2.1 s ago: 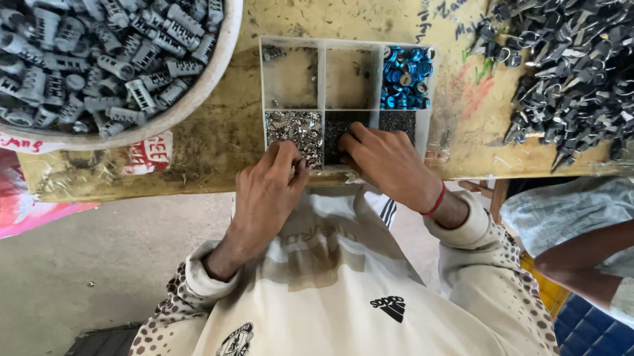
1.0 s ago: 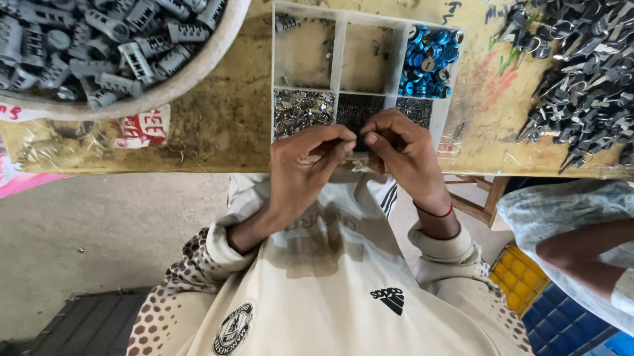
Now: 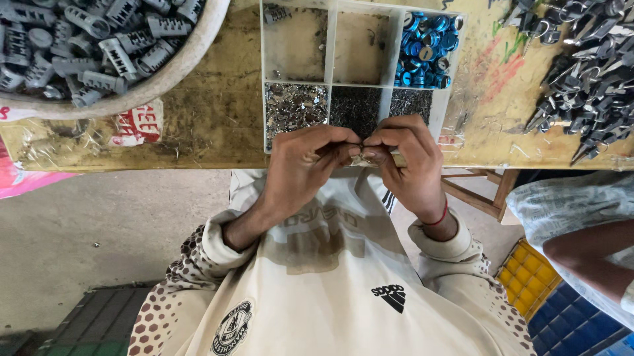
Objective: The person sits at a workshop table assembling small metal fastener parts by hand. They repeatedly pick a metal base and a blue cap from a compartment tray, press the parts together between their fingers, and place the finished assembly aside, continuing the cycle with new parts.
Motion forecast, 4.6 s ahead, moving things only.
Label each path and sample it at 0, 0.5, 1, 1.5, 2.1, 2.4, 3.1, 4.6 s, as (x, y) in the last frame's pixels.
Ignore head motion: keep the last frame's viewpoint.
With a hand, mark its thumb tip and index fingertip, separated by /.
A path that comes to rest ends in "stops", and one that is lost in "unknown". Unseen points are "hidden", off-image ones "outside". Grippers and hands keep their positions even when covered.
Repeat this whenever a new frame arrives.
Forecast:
left hand: (352, 148)/(356, 136) (356, 151)/(358, 145) (349, 149)/(352, 146) (352, 146)/(352, 138) (353, 156)/(354, 150) (352, 160)/(353, 155) (349, 160)/(358, 147) (352, 137)/(353, 129)
right hand: (372, 143)/(378, 134) (375, 143)/(372, 138) (367, 142)/(368, 137) (370, 136)/(365, 134) (371, 143)/(370, 142) (371, 146)/(373, 143) (371, 155)/(363, 156) (403, 118)/(406, 110)

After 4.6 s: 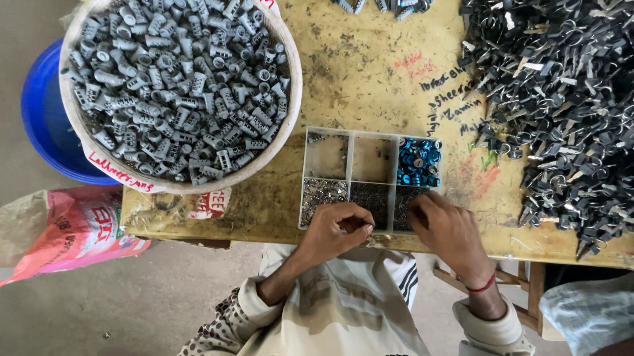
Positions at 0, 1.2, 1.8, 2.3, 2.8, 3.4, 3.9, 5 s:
grey slotted lock cylinder: (315, 137) (315, 137) (315, 137) (327, 146) (376, 228) (373, 234) (373, 231) (382, 237)
tiny silver metal plate: hidden (380, 232) (372, 241) (364, 228) (371, 231) hidden hidden hidden
left hand: (369, 229)/(370, 223) (372, 233)/(375, 227) (366, 244)/(369, 239) (358, 227)/(361, 224) (369, 234)/(366, 234) (368, 232)/(363, 232) (371, 237)/(372, 229) (366, 258)/(375, 245)
right hand: (411, 215)/(413, 210) (384, 238)/(388, 229) (377, 245)/(376, 229) (333, 157)/(334, 145) (389, 227)/(376, 214) (388, 238)/(375, 222) (420, 169)/(423, 163) (393, 238)/(396, 230)

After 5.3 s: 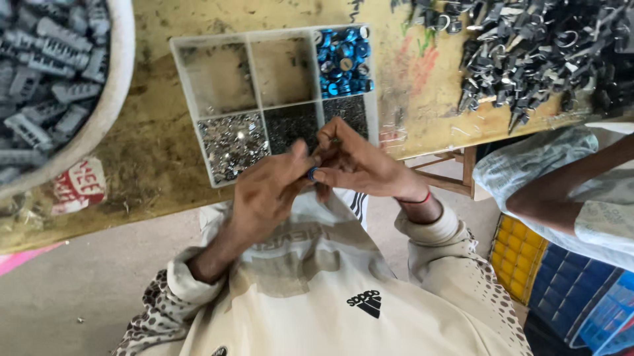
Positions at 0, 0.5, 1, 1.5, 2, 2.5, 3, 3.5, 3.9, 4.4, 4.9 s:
grey slotted lock cylinder: (315, 156) (311, 151) (307, 147) (338, 124) (369, 101) (404, 75) stops
blue metal cap: (312, 174) (308, 146) (315, 145) (326, 165) (362, 128) (401, 87) stops
black-headed keys on a ring: hidden hidden (330, 146) (351, 131) (371, 117) (390, 103) stops
tiny silver metal plate: hidden hidden hidden hidden hidden hidden hidden (292, 161) (309, 174) stops
left hand: (302, 180)/(311, 156) (302, 149)/(304, 134) (308, 153)/(309, 134) (320, 174)/(320, 156) (284, 161)/(271, 131) (243, 161)/(237, 158) (250, 161)/(254, 148) (278, 167)/(282, 156) (297, 177)/(302, 165) (302, 181)/(302, 172) (304, 172)/(302, 163)
right hand: (323, 175)/(327, 154) (436, 14)/(425, 2) (345, 150)/(335, 130) (344, 169)/(310, 139) (416, 112)/(420, 95) (302, 146)/(303, 135) (307, 140)/(302, 132) (305, 165)/(304, 157) (318, 176)/(316, 168) (318, 175)/(321, 151) (349, 138)/(351, 133)

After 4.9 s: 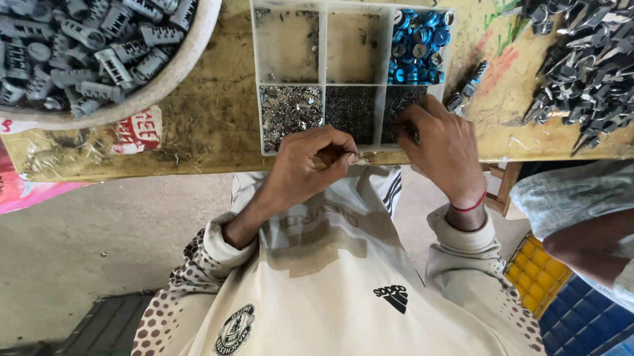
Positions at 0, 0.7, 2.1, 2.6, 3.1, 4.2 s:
tiny silver metal plate: (357, 156) (357, 156) (359, 157) (344, 158) (340, 163) (353, 154)
left hand: (350, 158)/(349, 148) (350, 159)/(351, 151) (349, 159)/(350, 155) (338, 162)/(344, 160) (333, 169)/(337, 164) (348, 154)/(342, 154)
right hand: (401, 131)/(403, 126) (416, 117)/(415, 113) (364, 156)/(375, 152) (352, 123)/(354, 106) outside (382, 141)/(360, 132)

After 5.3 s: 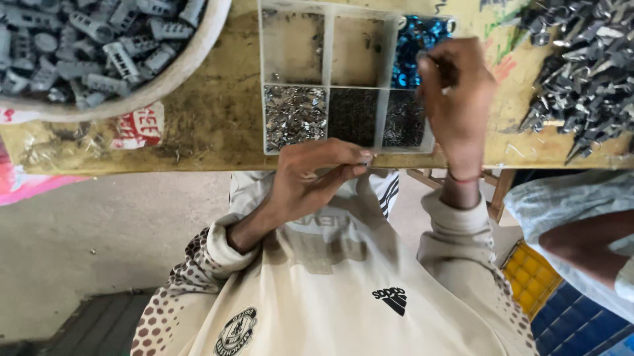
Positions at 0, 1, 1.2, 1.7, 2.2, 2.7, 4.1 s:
grey slotted lock cylinder: (477, 81) (477, 81) (477, 81) (477, 81) (466, 101) (456, 97) (384, 126)
blue metal cap: (469, 95) (469, 95) (469, 95) (469, 95) (456, 100) (453, 108) (390, 131)
black-headed keys on a ring: (457, 109) (457, 109) (457, 109) (457, 109) (444, 107) (447, 125) (403, 148)
blue metal cap: hidden (380, 163) (372, 170) (379, 166) (385, 160) (369, 153) (369, 157)
left hand: (357, 167)/(362, 160) (358, 184)/(364, 176) (357, 184)/(366, 173) (372, 175)/(382, 156) (379, 168)/(391, 148) (368, 161)/(376, 143) (362, 163)/(369, 146)
right hand: (422, 68)/(430, 62) (388, 162)/(390, 155) (382, 170)/(392, 157) (440, 138)/(441, 123) (442, 123)/(446, 106) (446, 132)/(448, 115) (387, 161)/(422, 165)

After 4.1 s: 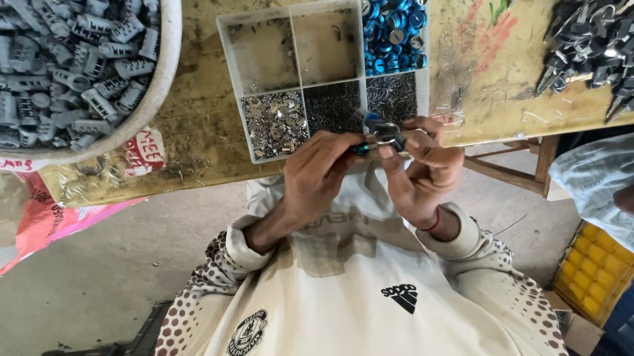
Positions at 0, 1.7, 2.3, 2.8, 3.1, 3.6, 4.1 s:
left hand: (356, 155)/(358, 138) (321, 140)/(314, 152) (305, 137)/(295, 148) (313, 139)/(303, 147) (311, 141)/(304, 149) (315, 141)/(305, 150) (309, 145)/(301, 152)

